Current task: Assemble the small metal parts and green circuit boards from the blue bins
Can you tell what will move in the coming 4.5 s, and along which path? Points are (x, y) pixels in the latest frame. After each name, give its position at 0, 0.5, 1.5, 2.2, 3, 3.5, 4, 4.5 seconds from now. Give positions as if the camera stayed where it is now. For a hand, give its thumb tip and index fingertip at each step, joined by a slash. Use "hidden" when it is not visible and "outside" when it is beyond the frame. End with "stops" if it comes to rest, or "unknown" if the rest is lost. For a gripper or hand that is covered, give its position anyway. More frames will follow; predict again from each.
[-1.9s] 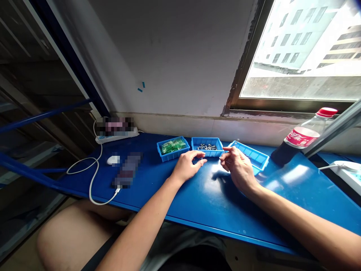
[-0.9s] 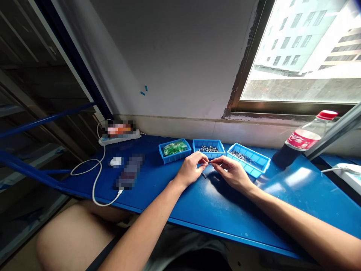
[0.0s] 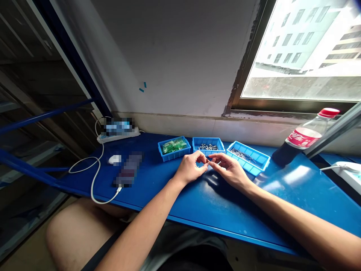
left hand: (207, 166)/(206, 164) (210, 161)/(206, 154) (211, 159)/(211, 154) (196, 147)/(201, 149) (205, 158)/(209, 153) (209, 159)/(210, 156) (210, 165)/(205, 159) (213, 163)/(211, 157)
right hand: (211, 164)/(209, 159) (211, 164)/(210, 165) (216, 158)/(211, 160) (205, 179)/(191, 175) (213, 162)/(211, 155) (211, 167)/(206, 164) (212, 164)/(210, 164) (211, 165)/(209, 166)

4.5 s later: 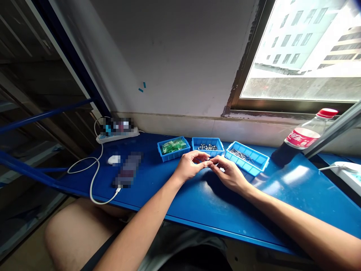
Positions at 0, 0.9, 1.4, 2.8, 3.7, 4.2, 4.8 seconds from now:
right hand: (210, 165)/(208, 167) (210, 168)/(205, 169) (228, 151)/(222, 151) (214, 164)/(209, 152) (210, 164)/(211, 166) (210, 164)/(207, 167) (210, 166)/(207, 167)

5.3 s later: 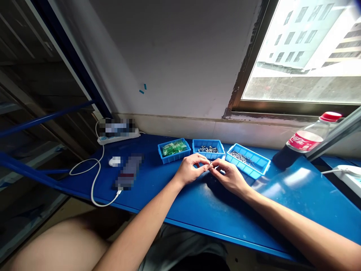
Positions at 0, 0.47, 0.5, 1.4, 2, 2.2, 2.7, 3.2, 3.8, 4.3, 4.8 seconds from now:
left hand: (211, 167)/(212, 166) (210, 166)/(212, 165) (210, 167)/(212, 165) (214, 169)/(212, 166) (203, 168)/(208, 166) (206, 169)/(207, 166) (211, 164)/(209, 158) (208, 168)/(212, 152) (208, 165)/(208, 150) (212, 166)/(211, 165) (213, 168)/(214, 166)

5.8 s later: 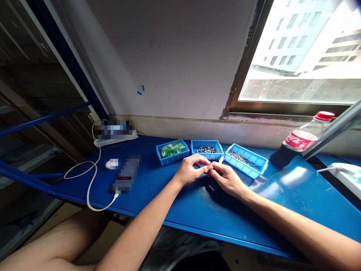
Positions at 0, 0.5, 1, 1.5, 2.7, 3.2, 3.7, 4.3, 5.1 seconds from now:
small metal screw: (209, 168) (210, 170) (209, 166) (206, 165) (209, 161) (210, 162) (208, 164) (216, 160) hidden
left hand: (212, 168)/(211, 167) (213, 169)/(212, 168) (213, 168)/(211, 167) (206, 162)/(207, 155) unknown
right hand: (209, 170)/(210, 177) (209, 171)/(211, 178) (210, 170)/(210, 177) (211, 168)/(208, 173) (217, 161)/(211, 164) (216, 161)/(210, 165) (214, 164)/(208, 167) (215, 164)/(213, 170) (225, 155)/(218, 157)

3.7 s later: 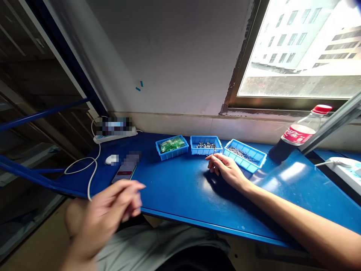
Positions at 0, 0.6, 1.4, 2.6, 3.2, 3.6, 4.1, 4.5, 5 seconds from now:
small metal screw: (206, 157) (214, 154) hidden hidden hidden hidden hidden hidden hidden
left hand: (152, 179)/(160, 179) (215, 156)/(215, 153) (205, 149)/(206, 150) (209, 159)/(213, 157) (208, 163)/(209, 145) (208, 158)/(205, 143) (209, 158)/(207, 157) stops
right hand: (212, 157)/(206, 161) (214, 157)/(212, 164) (223, 148)/(217, 151) (209, 162)/(209, 161) (210, 159)/(209, 160) (208, 161)/(206, 161) (207, 163)/(205, 163) stops

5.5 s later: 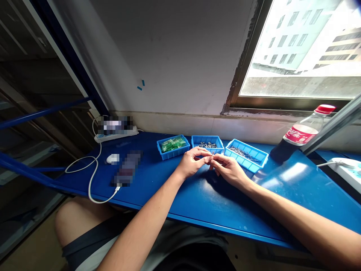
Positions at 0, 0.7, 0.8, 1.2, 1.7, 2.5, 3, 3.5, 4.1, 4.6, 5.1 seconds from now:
blue plastic bin for long screws: (246, 156) (246, 156) (246, 156) (240, 153) (228, 165) (219, 159) (209, 155) (203, 158) (200, 158) (205, 156) hidden
bunch of long metal screws: (239, 153) (239, 153) (239, 153) (238, 153) (225, 167) (212, 162) (203, 161) (194, 165) (192, 169) (194, 168) (198, 172)
left hand: (212, 158)/(212, 157) (207, 153)/(208, 151) (206, 152)/(208, 151) (205, 153)/(207, 152) (221, 183)/(219, 152) (212, 178)/(208, 150) (208, 180)/(199, 153) unknown
right hand: (211, 161)/(208, 165) (224, 151)/(221, 150) (224, 154)/(224, 146) (235, 161)/(236, 140) (231, 178)/(220, 148) (227, 171)/(227, 132) (214, 166)/(226, 136) (207, 170)/(218, 138) (207, 169)/(212, 140) (210, 167)/(217, 137) unknown

